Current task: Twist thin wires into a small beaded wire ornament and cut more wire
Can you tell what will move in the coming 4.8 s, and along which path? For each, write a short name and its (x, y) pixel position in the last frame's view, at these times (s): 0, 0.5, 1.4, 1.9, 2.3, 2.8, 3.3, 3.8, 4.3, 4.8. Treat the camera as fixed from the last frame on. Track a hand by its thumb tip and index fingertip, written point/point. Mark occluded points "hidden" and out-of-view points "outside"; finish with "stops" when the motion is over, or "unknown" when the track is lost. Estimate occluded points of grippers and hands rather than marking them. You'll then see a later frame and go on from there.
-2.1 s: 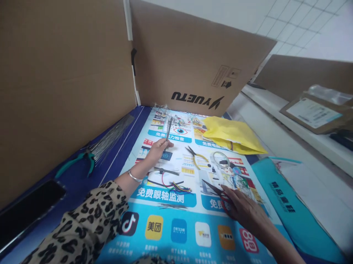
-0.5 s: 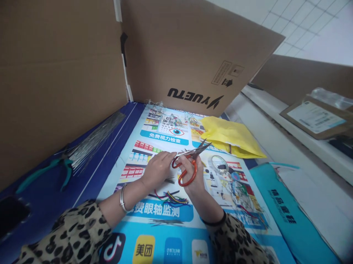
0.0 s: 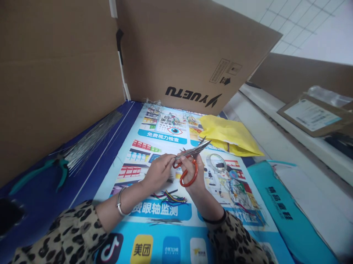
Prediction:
small bundle of thin silver wires: (185, 153) (187, 149) (170, 137) (169, 137) (166, 131) (158, 132) (175, 140) (190, 149) (186, 151) (185, 151)
left hand: (174, 160)/(178, 163) (172, 158)/(174, 160) (162, 147)/(163, 155) (160, 146)/(162, 154) (162, 146)/(168, 148) (163, 146)/(166, 146) (169, 152)/(171, 155) (179, 162)/(177, 171) (178, 160)/(174, 169) (176, 160)/(175, 166)

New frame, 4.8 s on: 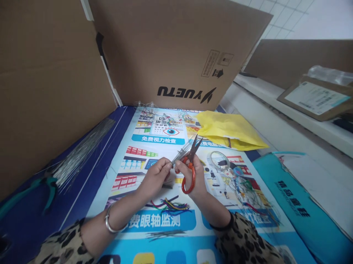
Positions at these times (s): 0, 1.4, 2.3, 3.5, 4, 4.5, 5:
red-handled scissors: (190, 163) (190, 162) (182, 169) (184, 172) (173, 161) (169, 158) (171, 157)
small bundle of thin silver wires: (181, 153) (182, 153) (175, 143) (179, 155) (166, 151) (160, 151) (160, 151)
left hand: (172, 164)/(171, 171) (170, 165)/(170, 172) (162, 155)/(162, 162) (165, 162)/(162, 170) (159, 159)/(155, 164) (155, 158)/(154, 161) (155, 157)/(154, 161)
right hand: (178, 161)/(183, 159) (178, 160)/(183, 158) (170, 170)/(172, 163) (172, 171)/(173, 173) (165, 168)/(168, 168) (160, 169)/(167, 168) (163, 166)/(165, 167)

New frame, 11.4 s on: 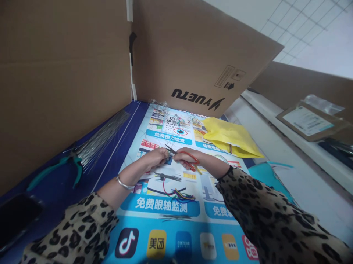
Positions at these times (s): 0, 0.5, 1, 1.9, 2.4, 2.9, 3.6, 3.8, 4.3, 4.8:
red-handled scissors: (181, 156) (182, 156) (197, 177) (255, 194) (260, 203) stops
small bundle of thin silver wires: (170, 154) (169, 152) (169, 151) (171, 154) (171, 156) (146, 132) (157, 135) (152, 133) (146, 132) (154, 135)
left hand: (169, 157)/(167, 159) (168, 154)/(165, 157) (169, 151)/(163, 154) (174, 155)/(167, 161) (172, 156)/(167, 161) (148, 134)/(146, 138) (153, 139)/(157, 138) (152, 136)/(154, 136) (146, 132)/(147, 135) (157, 134)/(155, 137)
right hand: (173, 159)/(178, 162) (174, 161)/(178, 162) (197, 185)/(194, 173) (258, 195)/(253, 190) (207, 162)/(205, 166) (178, 145)/(177, 143) (200, 147)/(200, 146) (193, 148)/(195, 145) (191, 144)/(193, 141) (168, 142)/(168, 144)

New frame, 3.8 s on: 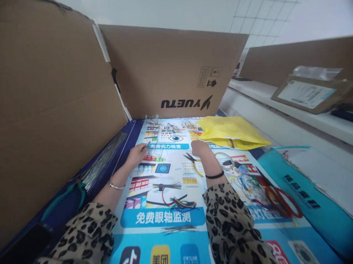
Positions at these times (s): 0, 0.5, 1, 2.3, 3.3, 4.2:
small bundle of thin silver wires: (147, 147) (141, 147) (148, 148) (149, 152) (151, 154) (145, 153)
right hand: (191, 151)/(192, 148) (188, 148)/(190, 145) (164, 151)/(164, 154) (155, 149)/(155, 147) (154, 151)/(151, 148) (147, 157)/(146, 161)

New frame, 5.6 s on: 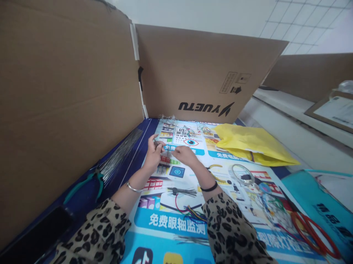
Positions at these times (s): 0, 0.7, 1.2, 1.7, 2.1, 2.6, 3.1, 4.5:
small bundle of thin silver wires: (158, 142) (152, 146) (144, 140) (144, 141) (149, 145) (149, 145) (149, 143) (174, 160)
left hand: (162, 144)/(157, 135) (157, 147)/(156, 143) (149, 142)/(147, 138) (149, 141)/(147, 139) (155, 147)/(153, 143) (155, 146)/(153, 143) (155, 145)/(153, 141) (177, 160)/(178, 157)
right hand: (172, 152)/(175, 157) (165, 167)/(168, 168) (168, 167)/(166, 165) (169, 163)/(172, 165) (169, 152)/(171, 155) (165, 150)/(168, 148) (171, 151)/(172, 152) (175, 164)/(172, 164)

